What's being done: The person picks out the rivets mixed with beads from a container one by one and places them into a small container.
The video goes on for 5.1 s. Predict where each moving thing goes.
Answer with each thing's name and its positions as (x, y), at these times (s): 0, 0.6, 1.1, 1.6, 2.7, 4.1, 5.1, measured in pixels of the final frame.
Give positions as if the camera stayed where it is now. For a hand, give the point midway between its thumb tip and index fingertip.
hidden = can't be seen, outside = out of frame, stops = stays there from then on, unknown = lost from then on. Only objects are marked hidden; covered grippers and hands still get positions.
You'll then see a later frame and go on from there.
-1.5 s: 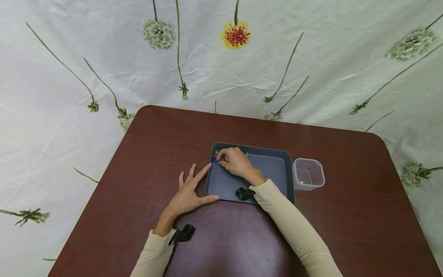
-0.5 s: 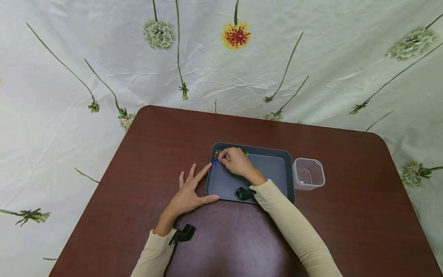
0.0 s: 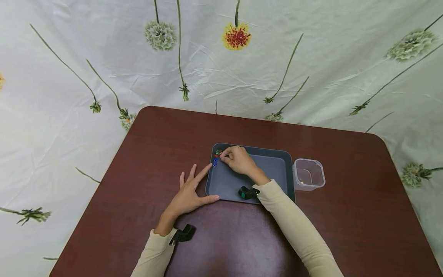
small gold rivet: (221, 157) (229, 154) (239, 149) (254, 146) (278, 149) (306, 162) (299, 172)
right hand: (212, 158) (220, 154) (230, 149) (245, 146) (269, 150) (297, 162) (298, 163)

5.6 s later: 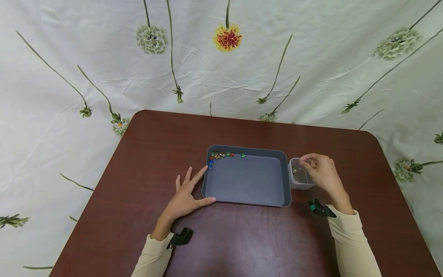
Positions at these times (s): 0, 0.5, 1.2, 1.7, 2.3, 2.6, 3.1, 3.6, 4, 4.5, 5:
right hand: (291, 161) (284, 160) (277, 158) (269, 157) (253, 155) (244, 155) (230, 156) (218, 156) (216, 156) (214, 158) (212, 159)

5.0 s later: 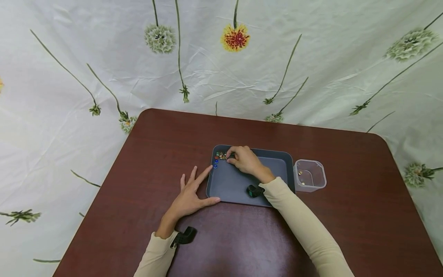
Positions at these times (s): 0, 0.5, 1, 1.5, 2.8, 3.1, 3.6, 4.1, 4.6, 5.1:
small gold rivet: (226, 158) (225, 158) (226, 159) (228, 159) (242, 155) (250, 151) (269, 152) (289, 156) (302, 163) (307, 166)
right hand: (217, 159) (217, 160) (217, 160) (219, 159) (233, 156) (241, 154) (260, 154) (279, 159) (293, 166) (298, 169)

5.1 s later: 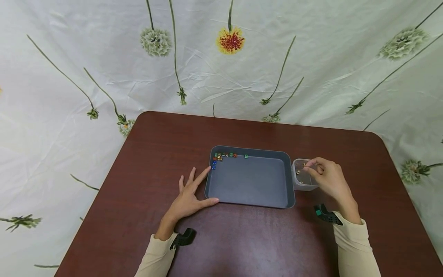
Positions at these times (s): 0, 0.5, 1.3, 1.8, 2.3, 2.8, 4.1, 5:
right hand: (295, 168) (298, 169) (294, 168) (288, 167) (282, 166) (273, 164) (241, 157) (219, 158)

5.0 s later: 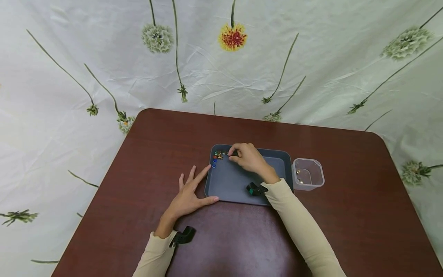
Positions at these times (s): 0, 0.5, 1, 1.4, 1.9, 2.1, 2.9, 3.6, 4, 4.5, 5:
small gold rivet: hidden (221, 158) (220, 158) (222, 158) (223, 158) (223, 157) (229, 151) (251, 148) (267, 149) (287, 151) (301, 158)
right hand: (220, 157) (213, 156) (211, 159) (213, 158) (214, 158) (214, 157) (220, 151) (242, 149) (258, 150) (278, 152) (291, 159)

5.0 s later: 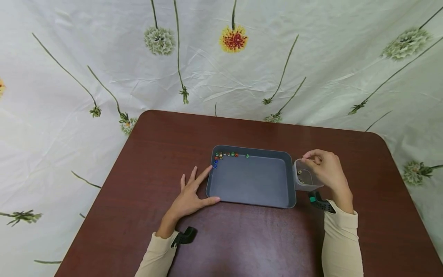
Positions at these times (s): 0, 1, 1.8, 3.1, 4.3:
right hand: (292, 159) (297, 160) (298, 160) (270, 158) (246, 157)

